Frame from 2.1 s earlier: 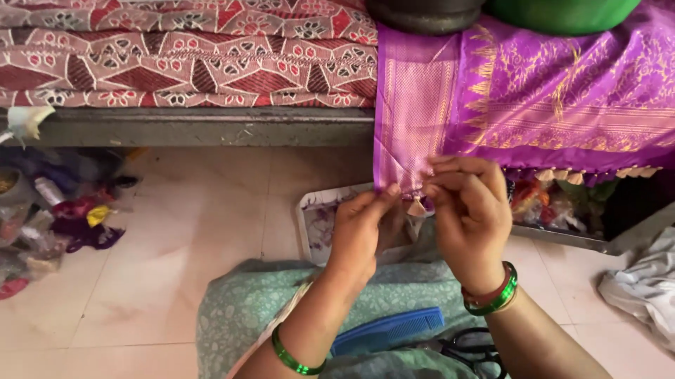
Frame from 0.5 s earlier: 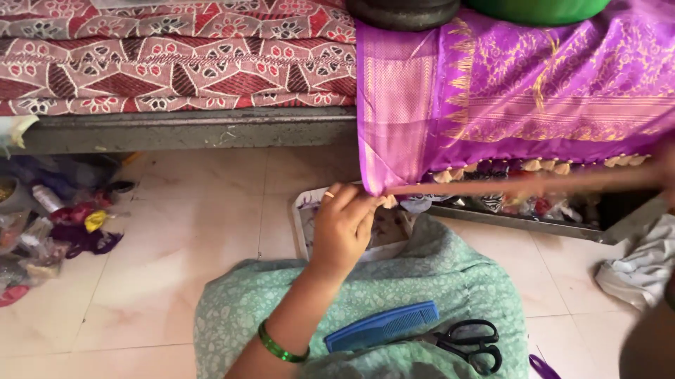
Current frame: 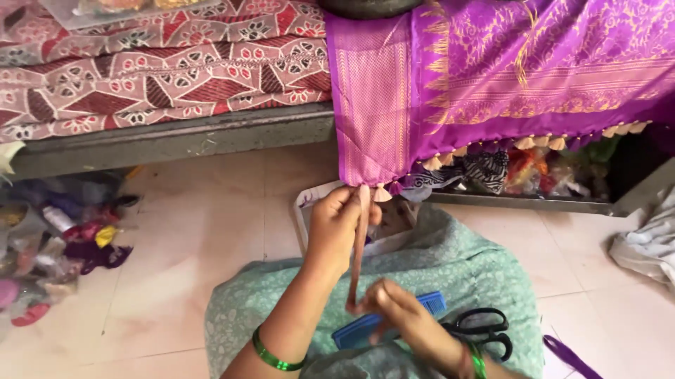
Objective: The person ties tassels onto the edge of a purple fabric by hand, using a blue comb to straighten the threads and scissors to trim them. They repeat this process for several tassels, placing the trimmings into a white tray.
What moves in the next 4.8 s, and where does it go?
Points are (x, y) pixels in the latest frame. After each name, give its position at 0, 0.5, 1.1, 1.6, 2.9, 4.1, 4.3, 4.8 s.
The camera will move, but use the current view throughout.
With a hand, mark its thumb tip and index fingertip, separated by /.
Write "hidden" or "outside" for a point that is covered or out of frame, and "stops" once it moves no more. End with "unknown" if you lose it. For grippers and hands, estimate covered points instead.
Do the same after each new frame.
blue plastic comb: (371, 324) (371, 324) (371, 324) (389, 279) (428, 202) (441, 218) (441, 194) (439, 209)
peach tassel thread bundle: (359, 247) (356, 196) (370, 217) (365, 215) (363, 222) (364, 211) (362, 223) (364, 224)
left hand: (364, 189)/(373, 192) (356, 187)/(361, 189) (367, 173)/(374, 177) (369, 173)/(370, 184) (370, 178)/(370, 188) stops
right hand: (384, 291)/(367, 300) (364, 164)/(355, 179) (388, 266)/(381, 263) (409, 281)/(393, 275) (436, 210)/(406, 190) (422, 234)/(401, 234) (434, 205)/(402, 192) (440, 215)/(405, 208)

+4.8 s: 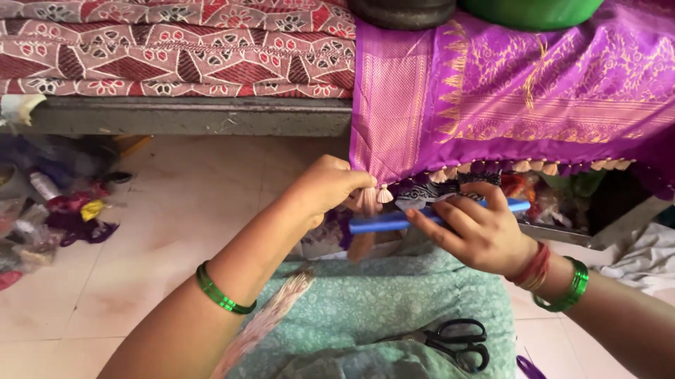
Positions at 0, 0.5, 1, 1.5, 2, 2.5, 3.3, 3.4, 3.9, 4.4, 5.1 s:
blue plastic comb: (438, 216) (367, 302) stops
purple fabric with gold pattern: (504, 100) (506, 103) (507, 107) (513, 111) (503, 111) (513, 109) (505, 112) (505, 113) (500, 109) (486, 104) (485, 105)
peach tassel thread bundle: (364, 223) (370, 220) (372, 230) (373, 223) (375, 226) (378, 231) (368, 218) (368, 220) (380, 222) (373, 210) (370, 222)
short gold thread: hidden hidden hidden hidden hidden hidden (544, 91) (550, 107) (376, 201) (388, 190) (377, 224)
left hand: (373, 179)/(370, 192) (370, 201)/(379, 210) (372, 197)/(375, 194) (384, 218)/(381, 218) (383, 204)/(391, 209) (386, 203)/(387, 198) (374, 203)/(381, 203) (374, 202)/(381, 203) (374, 197)/(384, 204) (362, 190)/(375, 195) (374, 193)/(385, 202)
right hand: (440, 221)/(408, 210) (392, 251)/(389, 226) (383, 204)/(374, 212) (388, 198)/(380, 196) (386, 220)/(384, 203) (392, 212)/(377, 216) (543, 102)/(555, 103) (547, 112)/(553, 117) (386, 246)/(384, 237) (508, 207)/(502, 213) (383, 248)/(387, 215)

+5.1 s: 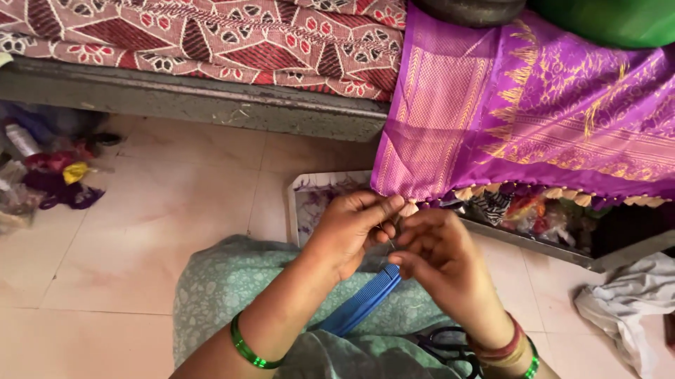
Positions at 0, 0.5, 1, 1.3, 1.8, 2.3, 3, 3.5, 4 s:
purple fabric with gold pattern: (538, 118) (534, 115) (545, 126) (545, 125) (562, 128) (573, 128) (572, 133) (569, 126) (563, 128)
peach tassel thread bundle: (386, 230) (377, 231) (365, 238) (369, 240) (388, 234) (396, 232) (395, 238) (400, 231) (400, 234)
short gold thread: (394, 234) (390, 221) (408, 210) (400, 207) (393, 207) (408, 218) (404, 211) (409, 213) (399, 209)
left hand: (395, 199)/(406, 209) (392, 196)/(399, 204) (404, 210)/(411, 217) (397, 207)/(401, 211) (393, 209)/(397, 211) (402, 211)/(405, 215) (399, 212)/(395, 205) (401, 215)/(405, 213) (395, 215)/(392, 209)
right hand: (397, 260)/(406, 226) (392, 244)/(396, 228) (426, 218)/(415, 207) (425, 216)/(409, 205) (389, 195)/(383, 190) (410, 208)/(407, 193) (404, 195)/(393, 187) (420, 221)/(420, 210) (407, 198)/(389, 192)

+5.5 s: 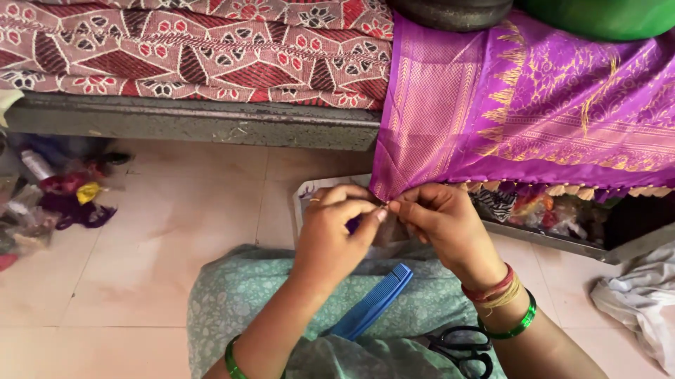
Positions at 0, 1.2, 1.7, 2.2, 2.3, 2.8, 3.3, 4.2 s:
left hand: (382, 215)/(375, 209) (374, 201)/(377, 196) (361, 202)/(361, 202) (380, 222)/(376, 222) (382, 224)/(379, 222) (382, 230)/(377, 229) (391, 223)/(391, 216) (380, 240)/(374, 239)
right hand: (397, 205)/(395, 209) (393, 206)/(388, 205) (391, 206)/(388, 204) (390, 205)/(392, 204) (391, 204)/(397, 203) (410, 217)/(406, 208) (420, 233)/(405, 219) (415, 226)/(410, 213)

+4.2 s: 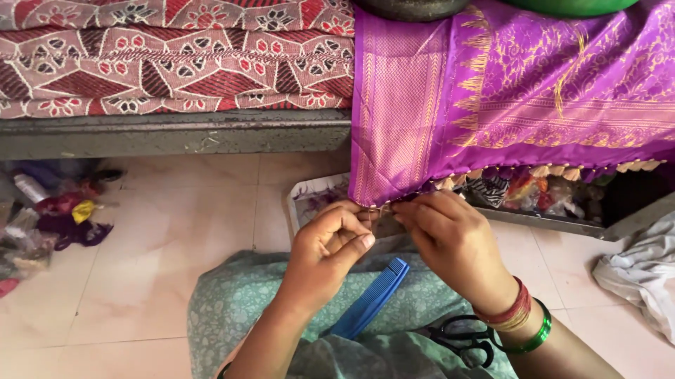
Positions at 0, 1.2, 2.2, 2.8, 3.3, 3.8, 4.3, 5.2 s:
short gold thread: (377, 217) (372, 211) (374, 215) (383, 216) (386, 210) (386, 213) (391, 211) (377, 215)
left hand: (371, 238)/(365, 238) (373, 215)/(369, 214) (370, 214)/(370, 214) (381, 223)/(377, 222) (375, 234)/(375, 227) (390, 231)/(387, 225) (371, 219)/(385, 197) (363, 205)/(360, 207)
right hand: (405, 222)/(399, 209) (387, 214)/(378, 199) (386, 213)/(385, 189) (398, 219)/(394, 209) (400, 192)/(399, 188) (397, 218)/(393, 214) (410, 220)/(403, 212) (413, 225)/(393, 214)

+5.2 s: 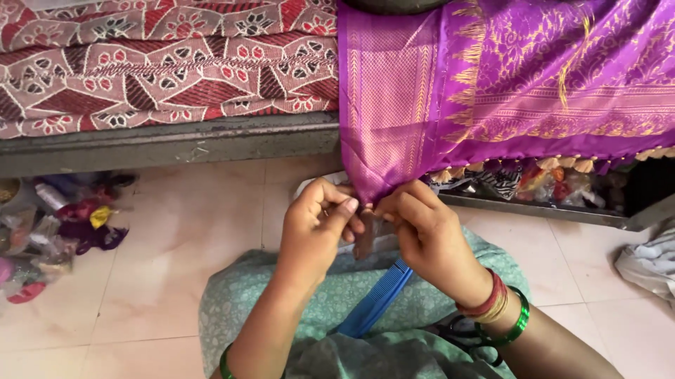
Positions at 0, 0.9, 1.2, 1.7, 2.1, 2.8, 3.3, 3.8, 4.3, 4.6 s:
black-handled scissors: (458, 334) (458, 334) (458, 334) (458, 334) (458, 334) (458, 334) (456, 341) (456, 345) (474, 325) (452, 293)
peach tassel thread bundle: (364, 234) (364, 234) (364, 234) (364, 234) (364, 234) (364, 234) (364, 234) (330, 256) (326, 248) (323, 266)
short gold thread: (367, 212) (371, 208) (358, 212) (375, 212) (371, 212) (360, 206) (360, 216) (336, 217) (338, 209) (335, 216)
left hand: (353, 202)/(349, 204) (367, 211)/(367, 211) (359, 213)/(357, 211) (370, 214)/(366, 211) (355, 211)/(345, 213) (351, 222)/(348, 218) (351, 226)/(353, 225) (325, 221)/(328, 223) (323, 209)/(322, 208) (317, 213)/(314, 218)
right hand: (404, 220)/(382, 211) (383, 207)/(381, 191) (370, 222)/(362, 203) (387, 214)/(380, 202) (395, 215)/(394, 211) (385, 219)/(385, 215) (384, 298)/(371, 288) (479, 364)/(462, 347) (497, 363)/(495, 364) (495, 348)/(482, 337)

